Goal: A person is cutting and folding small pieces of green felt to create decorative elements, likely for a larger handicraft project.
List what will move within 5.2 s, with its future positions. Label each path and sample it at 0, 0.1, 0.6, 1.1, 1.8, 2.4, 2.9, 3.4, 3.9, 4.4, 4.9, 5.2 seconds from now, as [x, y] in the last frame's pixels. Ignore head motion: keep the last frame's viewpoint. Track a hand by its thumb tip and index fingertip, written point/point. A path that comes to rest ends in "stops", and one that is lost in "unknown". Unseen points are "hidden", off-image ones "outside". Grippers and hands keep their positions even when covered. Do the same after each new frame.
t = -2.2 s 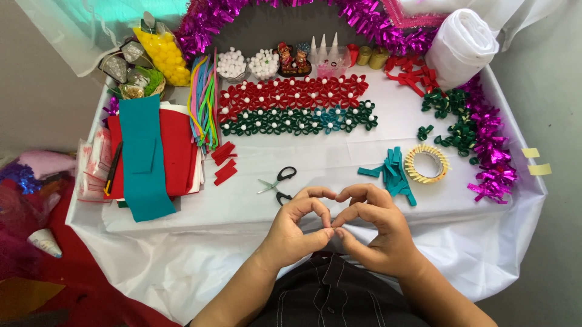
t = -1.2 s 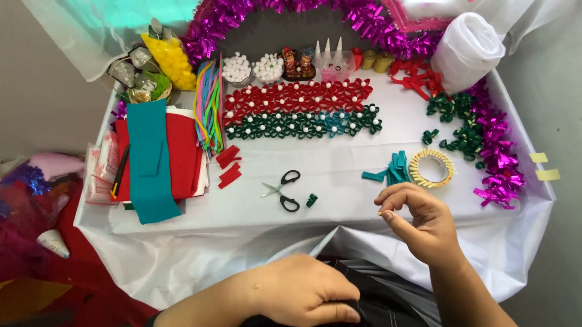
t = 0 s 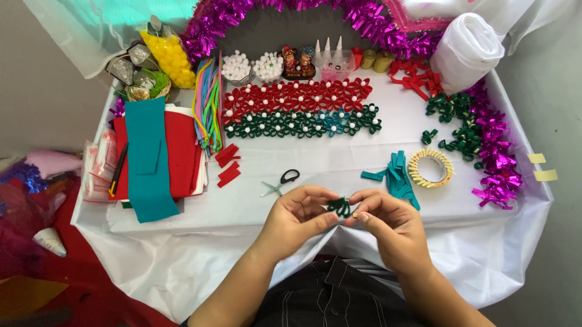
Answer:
green felt loop cluster: [340, 207] [344, 213] [343, 225] [343, 228] [347, 227] [348, 234] [336, 235] [315, 220] [313, 216] [324, 214] [329, 221] [328, 221]
small folded green felt petal: hidden hidden hidden hidden hidden hidden hidden hidden hidden [403, 165] [351, 227] [335, 233]
tiny piece of yellow tape: [354, 215] [355, 216] [353, 234] [346, 239] hidden hidden hidden hidden hidden hidden hidden hidden
left hand: [335, 216]/[336, 200] [332, 215]/[336, 206] [345, 233]/[345, 215] [344, 238]/[345, 227] [348, 243]/[347, 234] [339, 244]/[340, 233] [339, 244]/[335, 229] [316, 226]/[311, 215] [315, 222]/[312, 212] [325, 221]/[321, 211] [331, 227]/[325, 218] [327, 223]/[324, 220]
right hand: [360, 216]/[357, 218] [363, 216]/[358, 219] [357, 232]/[357, 235] [356, 235]/[355, 237] [352, 234]/[361, 233] [347, 245]/[355, 241] [347, 236]/[348, 228] [439, 138]/[430, 125] [440, 130]/[442, 123] [409, 173]/[415, 152] [358, 234]/[364, 216] [340, 240]/[349, 225]

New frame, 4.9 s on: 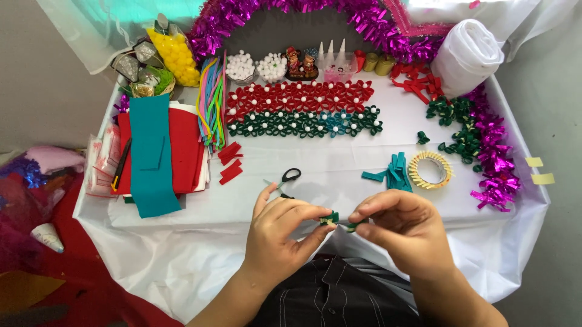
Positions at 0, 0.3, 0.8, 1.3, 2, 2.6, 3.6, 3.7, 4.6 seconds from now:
green felt loop cluster: [330, 219] [330, 218] [329, 220] [330, 221] [331, 225] [341, 233] [337, 236] stops
small folded green felt petal: [352, 225] [336, 230] [340, 228] [336, 224] hidden hidden hidden hidden hidden
left hand: [332, 224]/[327, 216] [329, 220]/[325, 217] [330, 220]/[324, 219] [327, 218]/[325, 218] [334, 226]/[326, 222] [336, 252]/[328, 222] [332, 248]/[323, 233] [334, 253]/[323, 233] [326, 240]/[323, 230]
right hand: [359, 232]/[365, 214] [341, 237]/[350, 223] [346, 233]/[355, 222] [339, 230]/[348, 220] [339, 227]/[349, 216] [343, 247]/[355, 219] [347, 255]/[369, 224] [348, 250]/[368, 224] [349, 245]/[355, 215]

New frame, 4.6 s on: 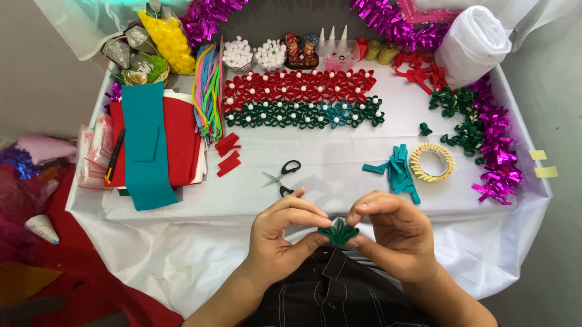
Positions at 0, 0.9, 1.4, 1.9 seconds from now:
left hand: [328, 236]/[325, 225] [337, 247]/[331, 234] stops
right hand: [352, 240]/[359, 211] [353, 242]/[349, 221] [349, 240]/[342, 217] [348, 235]/[346, 213]

